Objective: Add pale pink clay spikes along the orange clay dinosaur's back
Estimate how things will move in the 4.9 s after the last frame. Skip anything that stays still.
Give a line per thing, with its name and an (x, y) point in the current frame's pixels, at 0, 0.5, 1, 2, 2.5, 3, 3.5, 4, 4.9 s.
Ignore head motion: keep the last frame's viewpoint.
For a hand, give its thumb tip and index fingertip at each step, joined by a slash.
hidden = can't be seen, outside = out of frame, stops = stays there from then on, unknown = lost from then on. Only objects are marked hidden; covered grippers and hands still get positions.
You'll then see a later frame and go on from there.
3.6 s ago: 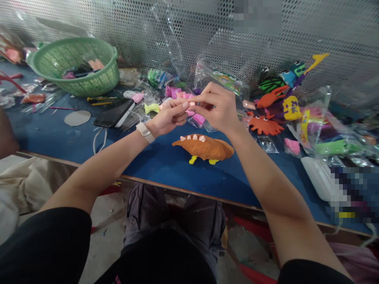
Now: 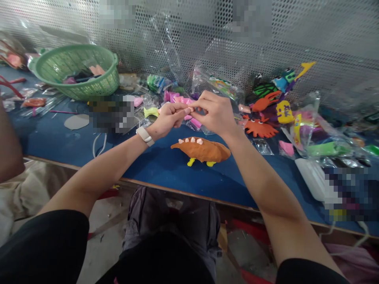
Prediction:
small pale pink clay piece: (190, 109) (189, 105) (195, 113) (204, 118) stops
left hand: (194, 110)/(192, 114) (191, 104)/(188, 110) (197, 115)/(196, 114) (200, 120)/(204, 117) (201, 121)/(203, 118) (202, 122)/(203, 120) stops
right hand: (189, 109)/(188, 109) (189, 109)/(188, 107) (199, 120)/(199, 110) (205, 123)/(203, 118) (206, 121)/(203, 118) (205, 122)/(201, 119) stops

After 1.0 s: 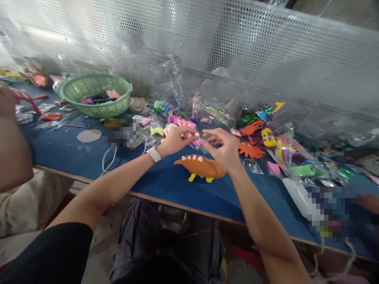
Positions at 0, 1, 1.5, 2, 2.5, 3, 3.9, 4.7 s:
small pale pink clay piece: (197, 135) (205, 140) stops
left hand: (199, 137)/(197, 135) (202, 141)/(205, 139) stops
right hand: (200, 141)/(200, 133) (206, 144)/(204, 140) stops

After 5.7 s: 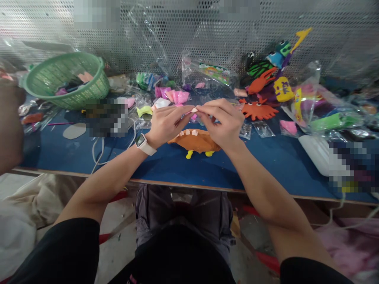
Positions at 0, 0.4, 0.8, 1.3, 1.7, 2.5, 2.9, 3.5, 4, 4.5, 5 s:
left hand: (192, 114)/(193, 109) (192, 114)/(193, 111) (196, 114)/(199, 116) (195, 116)/(199, 115) (196, 115)/(198, 117) (196, 114)/(197, 117) (197, 114)/(197, 118) (194, 108)/(192, 108) stops

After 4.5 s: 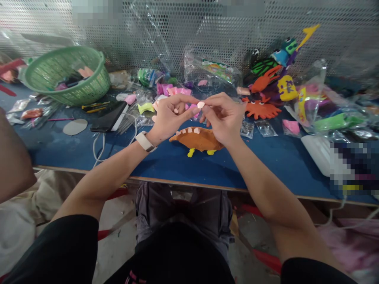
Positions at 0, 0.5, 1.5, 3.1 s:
small pale pink clay piece: (201, 104) (199, 105) (190, 92) (198, 103)
left hand: (201, 108)/(198, 104) (200, 109)/(197, 105) (186, 98)/(189, 91) (169, 116)/(174, 120)
right hand: (201, 107)/(198, 105) (201, 108)/(200, 105) (190, 120)/(189, 92) (202, 102)/(203, 97)

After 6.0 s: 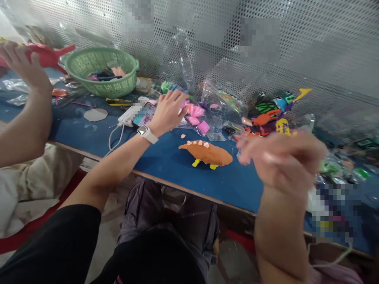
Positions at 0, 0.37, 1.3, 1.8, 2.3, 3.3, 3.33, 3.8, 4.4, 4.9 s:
small pale pink clay piece: hidden (214, 124) (208, 129) (209, 129) (209, 128) (215, 126) (215, 126) (213, 127) (213, 127) (210, 129)
black smartphone: (144, 115) (144, 115) (144, 115) (144, 115) (146, 116) (153, 116) (153, 116) (149, 116) stops
left hand: (185, 108)/(188, 98) (204, 129)/(207, 124) (207, 133)/(205, 130) (199, 132)/(200, 127) (143, 120)/(155, 99) (212, 126)/(218, 125) (209, 126)/(214, 123) (149, 122)/(153, 99) (149, 103)/(151, 102) (144, 102)/(148, 107)

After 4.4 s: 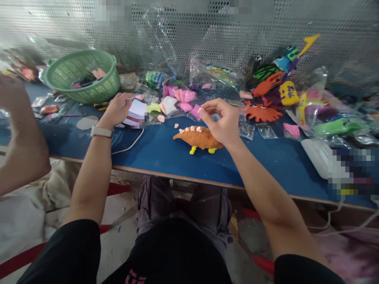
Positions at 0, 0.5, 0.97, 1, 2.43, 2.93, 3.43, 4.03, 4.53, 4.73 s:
left hand: (134, 100)/(137, 98) (130, 100)/(136, 105) (129, 101)/(137, 103) (129, 101)/(137, 103) (128, 102)/(137, 107) (129, 103)/(137, 104) (129, 102)/(136, 108) stops

